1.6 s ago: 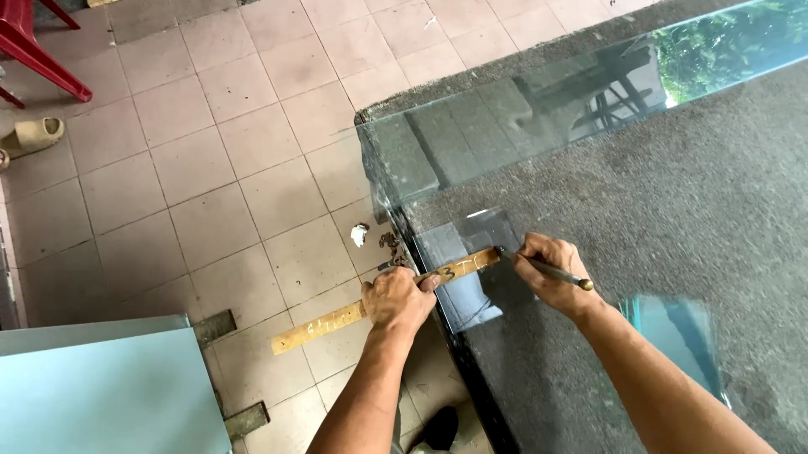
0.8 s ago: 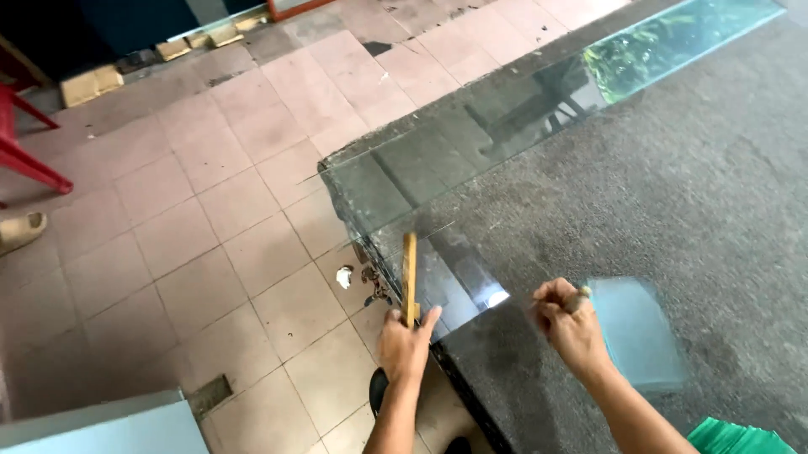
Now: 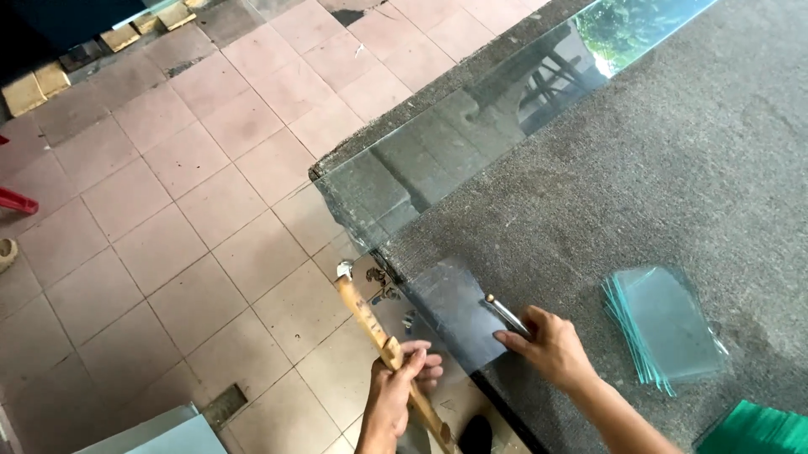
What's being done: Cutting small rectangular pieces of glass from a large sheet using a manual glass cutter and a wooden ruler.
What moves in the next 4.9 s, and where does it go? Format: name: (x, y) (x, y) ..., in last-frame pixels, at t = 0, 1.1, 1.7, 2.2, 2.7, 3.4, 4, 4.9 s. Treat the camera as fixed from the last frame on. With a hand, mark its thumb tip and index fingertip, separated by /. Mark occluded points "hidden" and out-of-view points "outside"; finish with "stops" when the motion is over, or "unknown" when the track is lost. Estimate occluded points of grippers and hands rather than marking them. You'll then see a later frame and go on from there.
wooden ruler: (394, 359) (647, 343) (685, 342) (538, 271) (529, 197) (534, 149) stops
metal glass cutter: (509, 318) hidden hidden hidden (572, 322) (598, 284) stops
small clear glass piece: (448, 322) (565, 307) (573, 301) hidden hidden hidden hidden hidden
thin stack of small glass rectangles: (663, 328) (663, 328) (663, 328) (663, 328) (663, 328) (641, 309) (671, 313) (698, 263)
left hand: (420, 352)/(426, 348) (602, 317)/(597, 313) (625, 322)/(600, 332) (506, 255)/(489, 253) (520, 265)/(507, 225) (566, 326)/(553, 340) (607, 316)/(610, 327) (628, 284)/(626, 253)

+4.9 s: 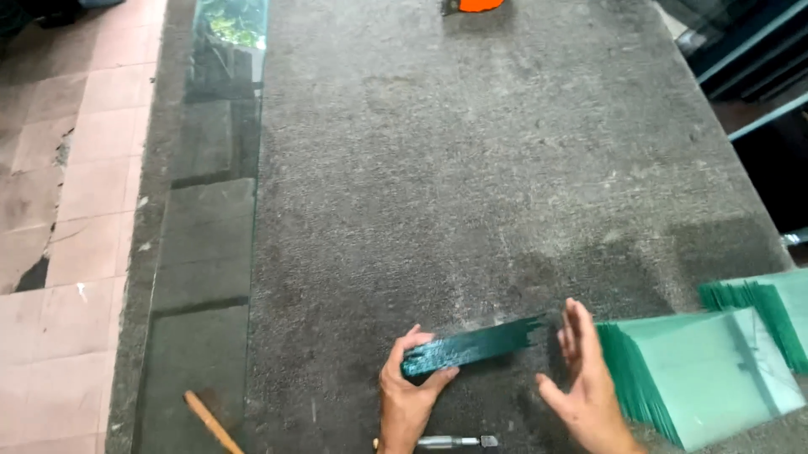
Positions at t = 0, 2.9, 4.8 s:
thin stack of small glass rectangles: (470, 347) hidden (599, 374)
thick stack of green glass rectangles: (701, 376) (714, 349) (749, 155)
right hand: (536, 375)/(577, 302) (672, 389)/(653, 374) (669, 290)/(659, 272)

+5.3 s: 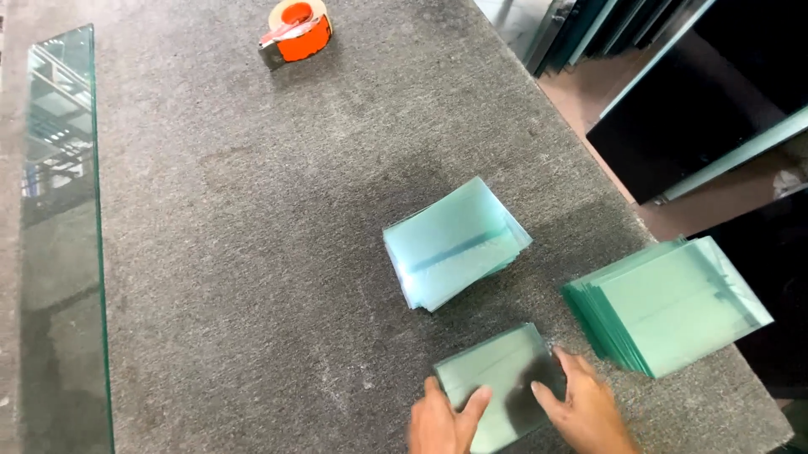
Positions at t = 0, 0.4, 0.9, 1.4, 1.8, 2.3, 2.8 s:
thin stack of small glass rectangles: (500, 386) (486, 408) (486, 408) (486, 408) (486, 408) (486, 408) hidden
thick stack of green glass rectangles: (456, 245) (456, 245) (452, 259) (454, 272) (447, 273) (366, 334) hidden
left hand: (479, 392)/(440, 385) (476, 342)/(409, 229) (432, 326)/(438, 215) (370, 269)/(397, 271) (374, 261)/(405, 268) outside outside
right hand: (536, 386)/(559, 345) (488, 283)/(448, 183) (528, 289)/(438, 207) (513, 181)/(479, 227) (495, 201)/(468, 231) (461, 385)/(449, 361) outside

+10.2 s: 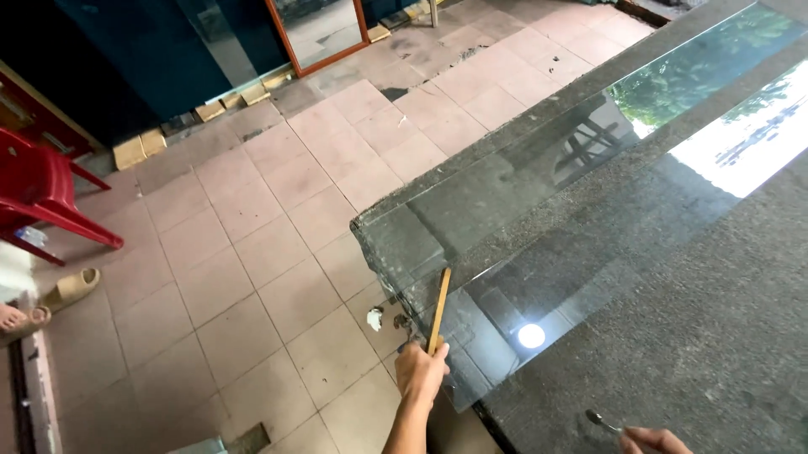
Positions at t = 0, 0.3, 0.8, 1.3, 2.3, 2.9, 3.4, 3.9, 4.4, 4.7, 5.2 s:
wooden ruler: (431, 353) (399, 372) (369, 382) (369, 353) (368, 353) (367, 356) (370, 356) (370, 357) (369, 361) (382, 378) (401, 418)
metal glass cutter: (619, 431) (635, 428) (619, 420) (549, 319) (494, 288) (493, 293) (503, 285) (494, 293) (496, 302) (516, 321) (547, 362)
left hand: (444, 346)/(431, 356) (443, 348)/(415, 342) (406, 348)/(391, 358) (408, 322)/(394, 337) (408, 320)/(395, 337) (408, 322)/(392, 340) (401, 334)/(391, 340) (406, 329)/(393, 342) (406, 334)/(395, 349) (420, 351)/(408, 357) (439, 390)/(430, 399)
right hand: (654, 438)/(656, 438) (624, 425)/(626, 423) (589, 407)/(590, 401) (520, 313)/(517, 316) (469, 283)/(476, 290) (466, 289)/(478, 294) (478, 282)/(486, 288) (467, 288)/(480, 296) (473, 300)/(485, 302) (491, 315)/(505, 319) (516, 355)/(533, 362)

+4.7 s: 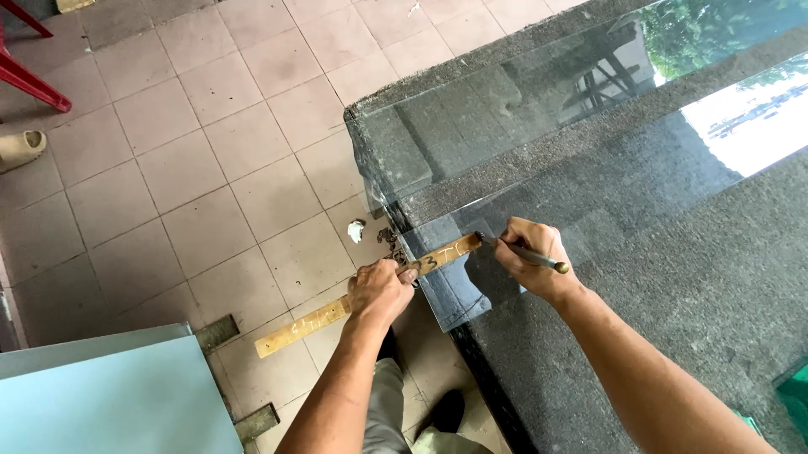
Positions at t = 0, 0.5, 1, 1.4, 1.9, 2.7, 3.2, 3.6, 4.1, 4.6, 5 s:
wooden ruler: (369, 294) (385, 336) (388, 358) (396, 364) (406, 305) (429, 309) (426, 281) (407, 292) (346, 293) (346, 276) (344, 276)
metal glass cutter: (526, 253) (551, 300) (558, 327) (559, 325) (580, 420) (632, 368) (652, 351) (623, 363) (593, 374) (511, 233) (497, 226)
long clear glass strip: (612, 192) (612, 192) (612, 192) (612, 192) (644, 181) (689, 190) (668, 192) (646, 197) (602, 188) stops
small clear glass piece: hidden hidden hidden hidden hidden (582, 382) (613, 385) (615, 365) stops
left hand: (413, 272)/(399, 277) (429, 313)/(417, 320) (435, 337)/(419, 344) (447, 344)/(421, 347) (426, 278)/(423, 282) (453, 300)/(435, 303) (448, 265)/(421, 267) (429, 281)/(419, 284) (387, 261)/(373, 277) (393, 245)/(376, 264) (392, 247)/(374, 265)
right hand: (499, 244)/(515, 250) (519, 288)/(536, 297) (528, 312)/(547, 321) (534, 317)/(549, 325) (579, 410)/(579, 411) (607, 377)/(629, 399) (638, 360)/(657, 360) (600, 341)/(574, 355) (553, 359)/(565, 365) (481, 222)/(488, 228) (465, 216)/(479, 228)

